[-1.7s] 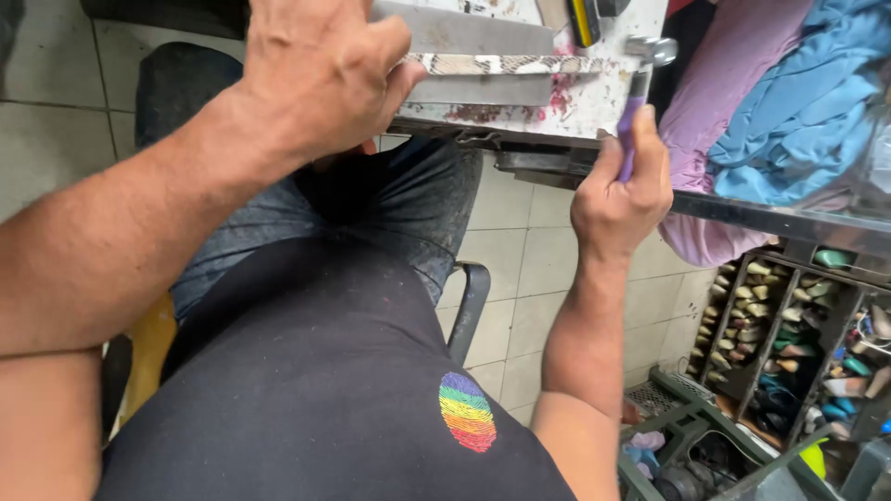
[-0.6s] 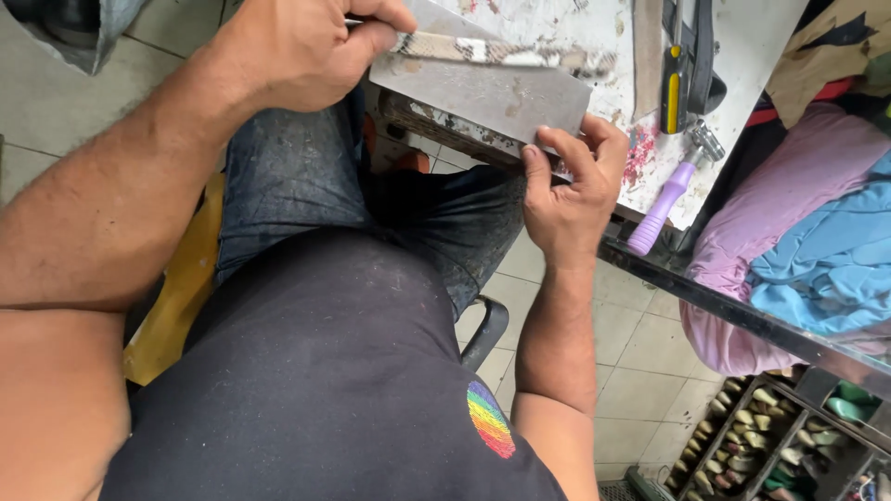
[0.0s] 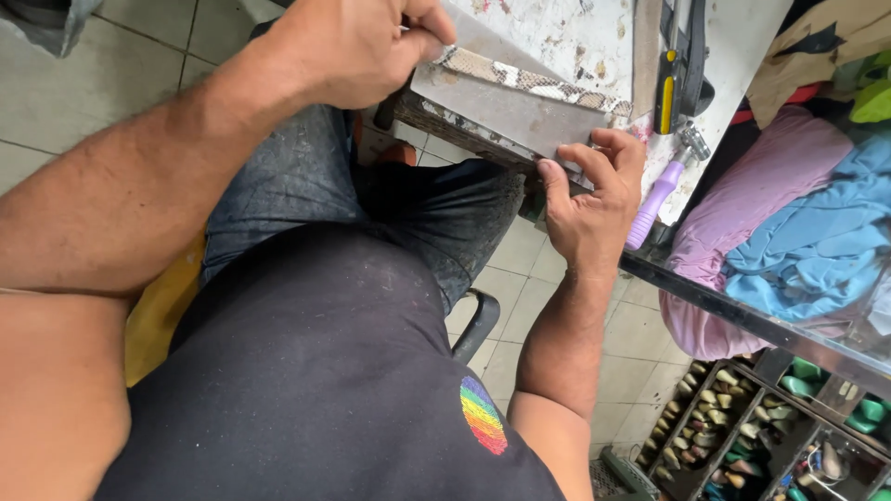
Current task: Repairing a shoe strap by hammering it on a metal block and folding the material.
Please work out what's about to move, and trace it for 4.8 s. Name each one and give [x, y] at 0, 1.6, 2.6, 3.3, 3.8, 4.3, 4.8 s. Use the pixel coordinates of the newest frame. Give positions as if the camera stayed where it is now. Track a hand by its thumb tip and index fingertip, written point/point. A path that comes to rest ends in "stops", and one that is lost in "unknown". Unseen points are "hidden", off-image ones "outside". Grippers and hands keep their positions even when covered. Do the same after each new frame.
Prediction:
narrow snakeskin-pattern strap: [526, 81] [447, 65] [543, 114] [392, 58] [329, 93] [428, 145] [508, 131]
flat grey metal block: [504, 86] [477, 125] stops
left hand: [439, 42]/[448, 49] [392, 47]/[365, 76] [432, 33]/[406, 55] [331, 39]/[322, 54] [284, 72]/[268, 83] [382, 180]/[385, 186] [452, 227]/[451, 183]
right hand: [545, 159]/[560, 156] [424, 63]/[428, 55] [422, 62]/[424, 58] [426, 69]/[429, 62] [416, 126]/[454, 56] [490, 133]/[488, 116] [494, 151]/[512, 129]

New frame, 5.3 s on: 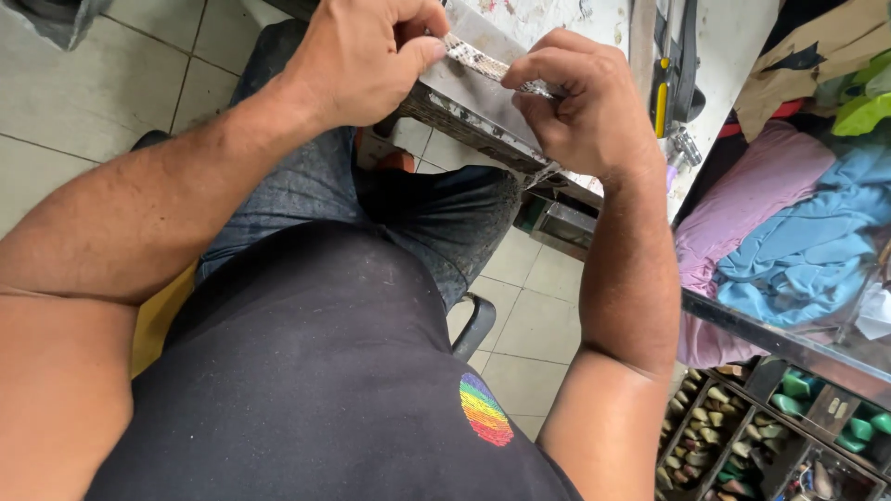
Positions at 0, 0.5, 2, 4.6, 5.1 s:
narrow snakeskin-pattern strap: [490, 67] [486, 56] [559, 112] [419, 193] [425, 150]
left hand: [441, 46]/[438, 43] [432, 39]/[429, 37] [428, 34]/[397, 70] [406, 193]/[403, 185] unknown
right hand: [525, 99]/[509, 90] [465, 64]/[473, 34] [435, 62]/[437, 49] [397, 219]/[427, 228] [494, 201]/[501, 226]

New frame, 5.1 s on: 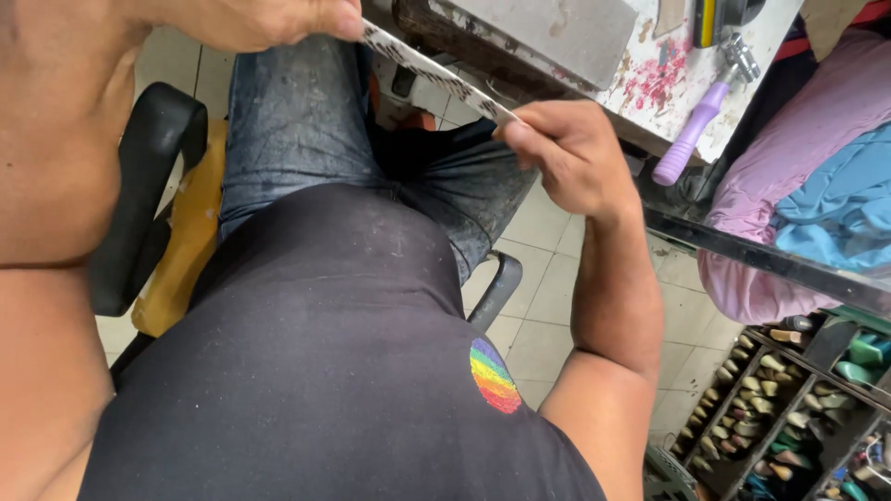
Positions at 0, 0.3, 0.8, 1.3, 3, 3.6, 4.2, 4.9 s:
narrow snakeskin-pattern strap: [432, 70] [468, 39] outside hidden hidden hidden hidden hidden
beige-backed snakeskin leather strip: [670, 17] [670, 17] [670, 17] [670, 17] [517, 12] [557, 45] stops
right hand: [510, 123]/[520, 154] [677, 113]/[685, 109] [575, 18]/outside outside [572, 50]/[587, 41] [580, 68]/[594, 52] [600, 57]/[609, 36] [605, 46]/[642, 3]

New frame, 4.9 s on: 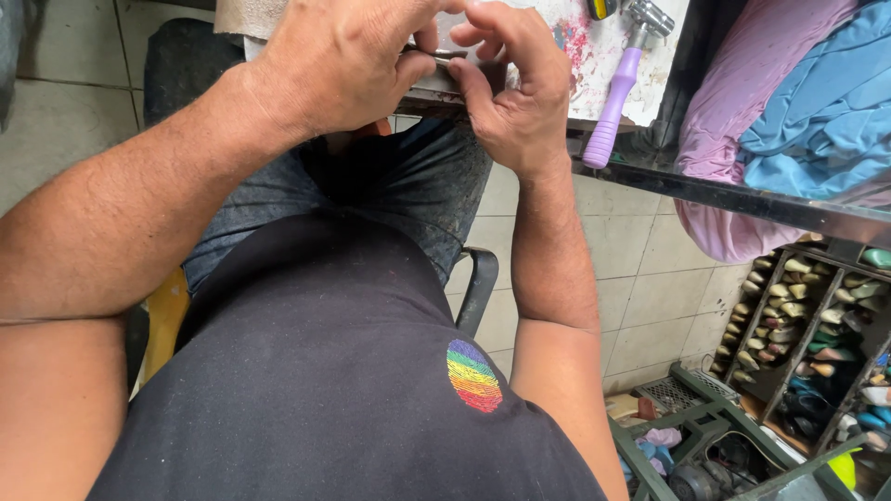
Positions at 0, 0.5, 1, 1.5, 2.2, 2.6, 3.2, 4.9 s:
purple-handled hammer: [625, 79] [625, 79] [625, 79] [625, 79] [625, 79] [633, 75] [503, 118] [483, 109]
beige-backed snakeskin leather strip: [425, 53] [423, 51] [439, 54] [447, 55] [446, 51] [448, 51] [444, 49] [428, 43]
left hand: [418, 46]/[439, 26] [422, 55]/[428, 32] [429, 41]/[471, 11] [427, 42]/[451, 26] [426, 30]/[455, 16] [417, 30]/[452, 17] [425, 25]/[449, 15] [407, 22]/outside
right hand: [458, 57]/[466, 14] [458, 63]/[471, 12] [465, 59]/[483, 2] [467, 60]/[472, 10] [554, 70]/[582, 34] [624, 115]/[634, 94] [512, 157]/[518, 119] [502, 149]/[508, 112]

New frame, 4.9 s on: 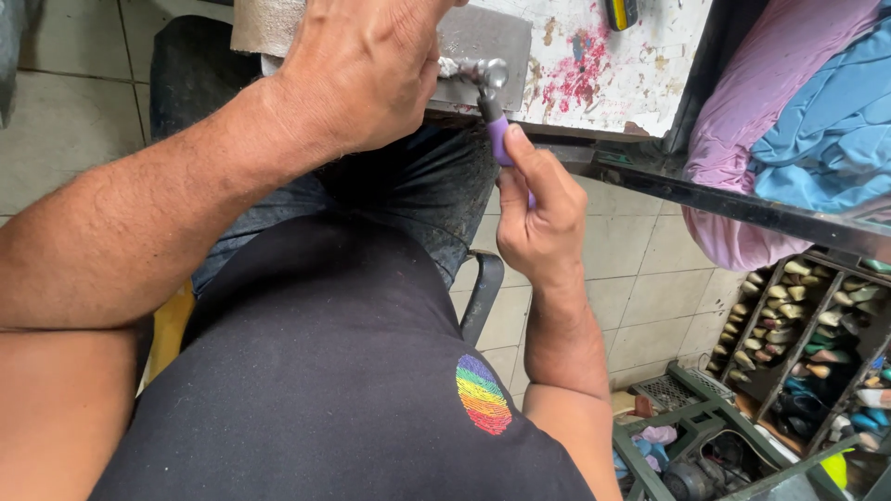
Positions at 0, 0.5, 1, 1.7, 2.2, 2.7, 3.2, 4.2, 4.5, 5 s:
purple-handled hammer: [497, 131] [489, 128] [507, 120] [531, 135] [499, 124] [496, 127] [478, 119] [488, 110] [454, 113] [518, 122]
beige-backed snakeskin leather strip: [444, 67] [425, 65] [428, 63] [432, 63] [422, 59] [420, 63] [421, 63] [397, 58] [391, 62] [400, 58]
left hand: [422, 42]/[457, 1] [396, 47]/[400, 37] [383, 43]/[388, 30] [390, 43]/[388, 37] [388, 46]/[404, 33] [384, 37]/[415, 3] [366, 26]/[406, 13] [355, 12]/outside [357, 36]/outside [347, 32]/outside
right hand: [514, 168]/[522, 134] [500, 167]/[503, 132] [516, 166]/[520, 132] [531, 168]/[538, 132] [505, 165]/[508, 132] [509, 165]/[509, 134] [496, 160]/[494, 127] [503, 157]/[504, 119] [480, 159]/[477, 125] [530, 156]/[533, 122]

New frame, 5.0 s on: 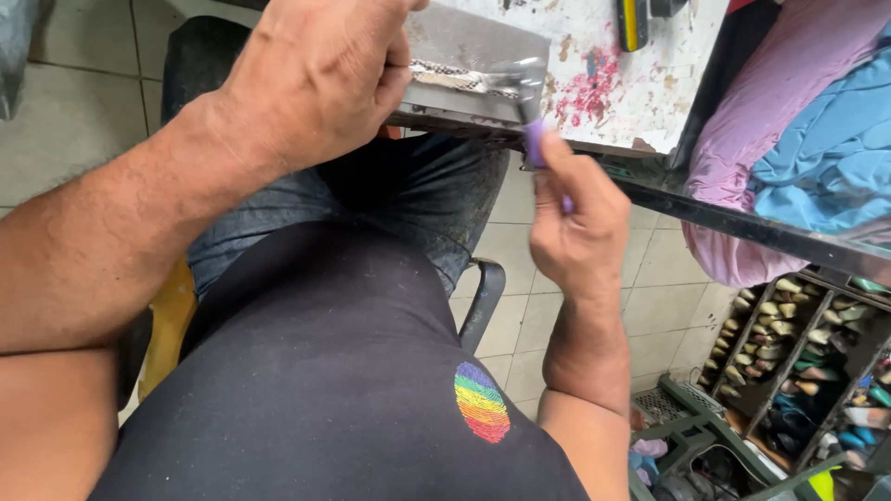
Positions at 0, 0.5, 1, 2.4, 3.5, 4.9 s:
purple-handled hammer: [535, 136] [548, 142] [503, 132] [547, 116] [476, 123] [506, 131]
beige-backed snakeskin leather strip: [425, 71] [424, 73] [422, 73] [426, 67] [400, 61] [413, 59]
left hand: [374, 43]/[418, 8] [368, 45]/[410, 19] [381, 45]/[414, 16] [385, 31]/outside [362, 39]/outside [360, 38]/[359, 44]
right hand: [544, 170]/[549, 137] [551, 178]/[562, 148] [511, 171]/[514, 140] [542, 165]/[558, 128] [491, 160]/[487, 125] [533, 167]/[541, 135]

